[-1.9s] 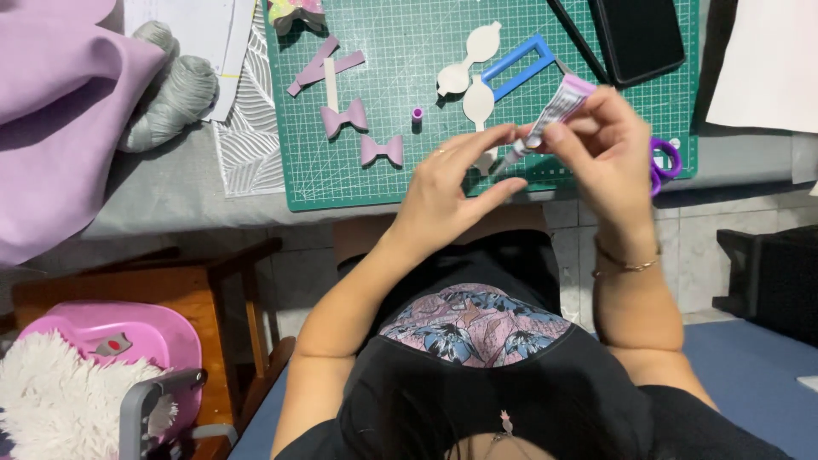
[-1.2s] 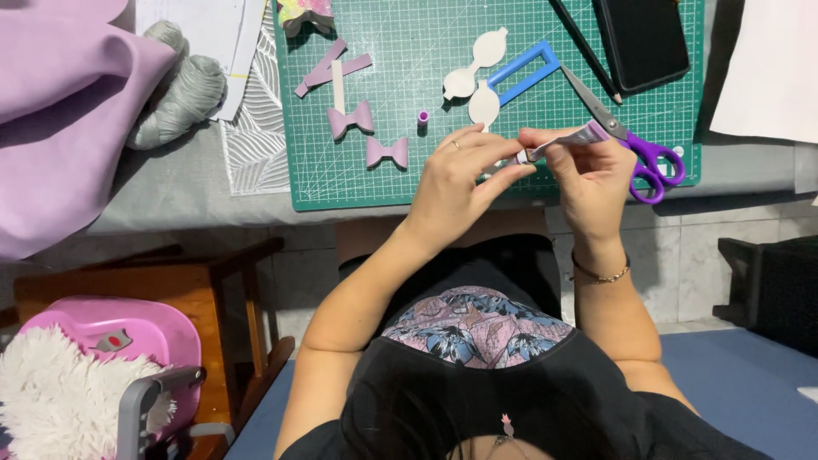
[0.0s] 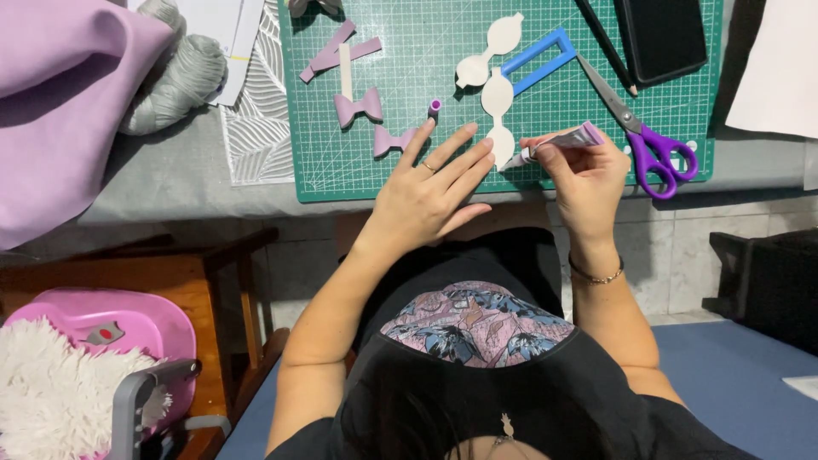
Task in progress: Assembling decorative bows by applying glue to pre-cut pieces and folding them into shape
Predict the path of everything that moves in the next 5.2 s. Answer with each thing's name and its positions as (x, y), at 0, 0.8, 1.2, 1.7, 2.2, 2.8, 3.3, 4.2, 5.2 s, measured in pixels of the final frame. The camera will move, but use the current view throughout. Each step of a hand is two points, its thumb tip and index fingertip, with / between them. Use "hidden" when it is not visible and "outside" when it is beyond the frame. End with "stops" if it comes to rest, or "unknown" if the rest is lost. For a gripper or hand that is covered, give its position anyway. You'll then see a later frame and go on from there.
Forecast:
pink and white glue tube: (557, 143) (555, 144) (559, 144) (609, 113) (602, 96) stops
left hand: (494, 205)/(497, 154) (491, 201)/(496, 153) (492, 199)/(497, 154) (486, 135)/(490, 145) (503, 143)/(504, 138) (506, 189)/(505, 156) (521, 205)/(510, 152) (521, 213)/(509, 157) (521, 201)/(506, 160)
right hand: (532, 139)/(540, 139) (531, 140)/(541, 140) (534, 139)/(544, 139) (600, 110)/(600, 109) (530, 151)/(529, 136) (525, 151)/(531, 148) (517, 141)/(529, 146) (516, 144)/(527, 148) (532, 148)/(535, 142)

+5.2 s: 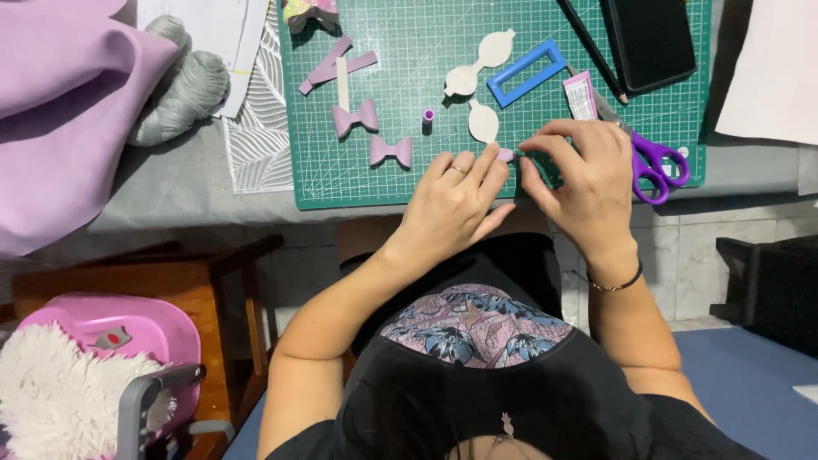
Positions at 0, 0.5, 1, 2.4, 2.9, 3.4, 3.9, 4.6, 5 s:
left hand: (514, 206)/(499, 166) (518, 205)/(501, 165) (519, 206)/(500, 167) (515, 207)/(498, 167) (516, 216)/(502, 168) (520, 220)/(501, 152) (496, 216)/(474, 167) (514, 225)/(495, 175) (508, 219)/(501, 160)
right hand: (524, 153)/(526, 148) (527, 165)/(532, 149) (537, 163)/(532, 139) (504, 171)/(510, 145) (496, 158)/(508, 140) (497, 164)/(511, 143) (523, 124)/(515, 106) (591, 100)/(592, 102) (580, 117)/(574, 112)

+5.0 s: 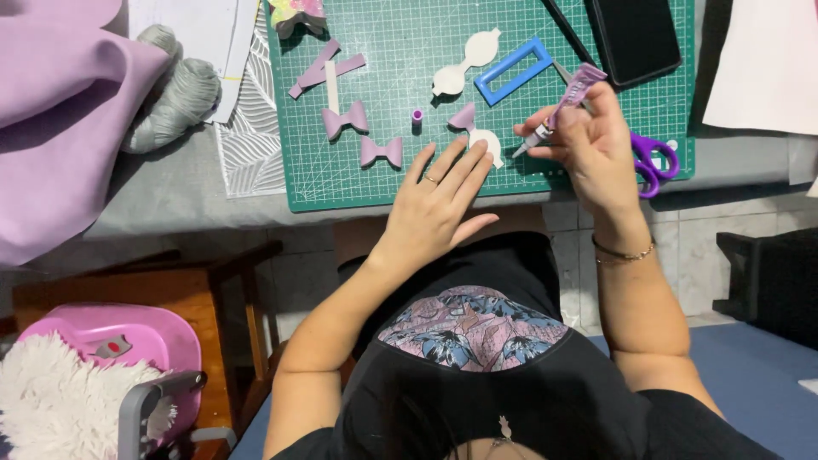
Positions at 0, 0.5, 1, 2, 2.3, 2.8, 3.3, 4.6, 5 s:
pink and white glue tube: (562, 107) (545, 117) (540, 120) (539, 118) (557, 109) (568, 96) (558, 88) stops
left hand: (500, 214)/(490, 154) (500, 211)/(490, 153) (499, 209)/(490, 154) (500, 208)/(491, 154) (499, 196)/(486, 150) (477, 132)/(476, 143) (476, 141)/(473, 143) (493, 200)/(486, 160) (493, 199)/(484, 158)
right hand: (567, 110)/(562, 105) (533, 123)/(538, 120) (524, 126)/(528, 122) (522, 122)/(527, 118) (545, 111)/(542, 114) (550, 96)/(560, 84) (512, 135)/(508, 126) (497, 148)/(504, 150) (495, 148)/(503, 150)

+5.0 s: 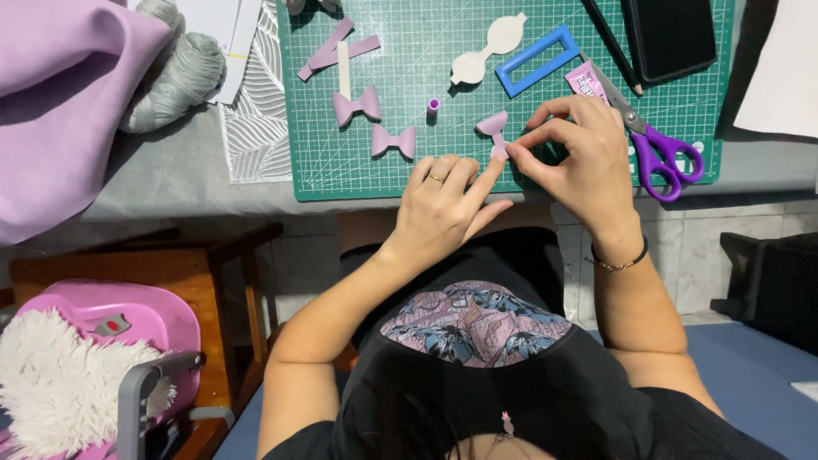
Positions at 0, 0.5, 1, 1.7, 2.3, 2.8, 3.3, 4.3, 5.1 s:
left hand: (510, 200)/(503, 157) (511, 194)/(501, 155) (518, 204)/(514, 152) (518, 210)/(518, 156) (519, 212)/(516, 159) (520, 211)/(515, 158) (521, 212)/(509, 162) (519, 217)/(494, 172) (519, 227)/(492, 170)
right hand: (513, 145)/(522, 148) (514, 143)/(523, 147) (514, 141)/(523, 137) (523, 147)/(523, 142) (536, 154)/(534, 152) (533, 158)/(534, 156) (533, 154)/(533, 154) (531, 152)/(533, 150) (521, 153)/(526, 145)

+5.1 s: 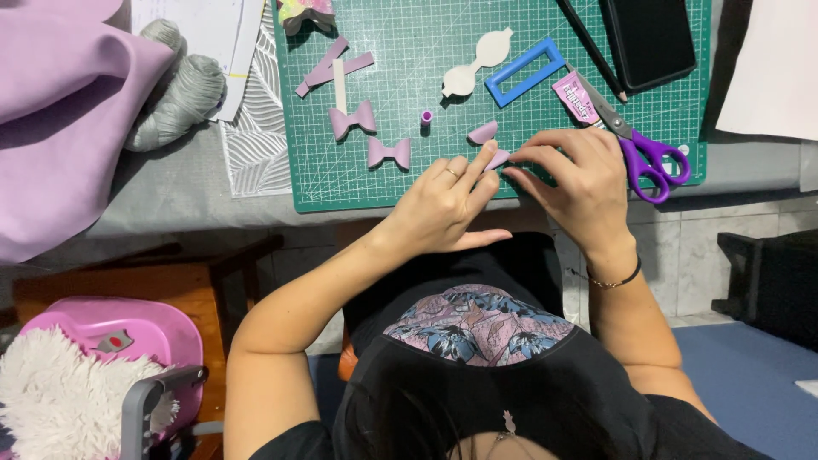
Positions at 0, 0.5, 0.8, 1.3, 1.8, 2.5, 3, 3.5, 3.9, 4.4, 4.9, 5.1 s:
pink and white glue tube: (579, 103) (579, 103) (579, 103) (579, 103) (579, 103) (579, 103) (581, 107) (614, 115) (545, 136) (538, 139) stops
lilac bow cutout with white backing: (489, 144) (489, 145) (486, 143) (503, 131) (434, 56) (438, 44) stops
lilac bow cutout with white backing: (476, 65) (476, 65) (476, 65) (476, 65) (476, 65) (478, 115) (478, 126) stops
left hand: (514, 233)/(486, 179) (512, 230)/(487, 176) (500, 215)/(480, 166) (435, 225)/(432, 219) (425, 228)/(423, 229) (442, 226)/(441, 225) (479, 203)/(476, 169) (486, 214)/(483, 158) (486, 208)/(483, 156) stops
right hand: (513, 163)/(518, 155) (487, 171)/(503, 144) (486, 165)/(498, 147) (530, 125)/(514, 123) (443, 25)/(444, 26) (484, 129)/(482, 127) (573, 128)/(593, 114) (607, 117)/(610, 109) (529, 134)/(528, 132) (516, 137)/(520, 132) stops

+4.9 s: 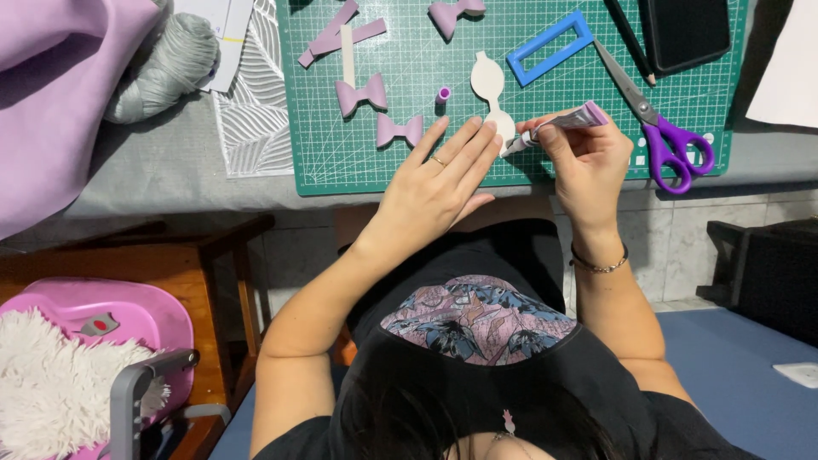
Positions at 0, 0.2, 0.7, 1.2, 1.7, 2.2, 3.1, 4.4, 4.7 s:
pink and white glue tube: (560, 126) (562, 128) (561, 128) (564, 129) (597, 111) (602, 86) stops
lilac bow cutout with white backing: (493, 103) (493, 104) (493, 103) (494, 103) (496, 102) (502, 124) (499, 136) stops
left hand: (499, 193)/(501, 138) (499, 193)/(501, 138) (500, 193)/(501, 138) (500, 191)/(501, 137) (493, 137)/(499, 132) (499, 145)/(503, 144) (487, 168)/(499, 162) (503, 179)/(503, 161) (509, 179)/(502, 160)
right hand: (536, 123)/(540, 120) (536, 123)/(541, 122) (537, 122)/(544, 123) (540, 119)/(546, 121) (582, 105)/(577, 107) (568, 126)/(592, 103) (514, 146)/(523, 149) (528, 141)/(537, 142) (548, 147)/(557, 150)

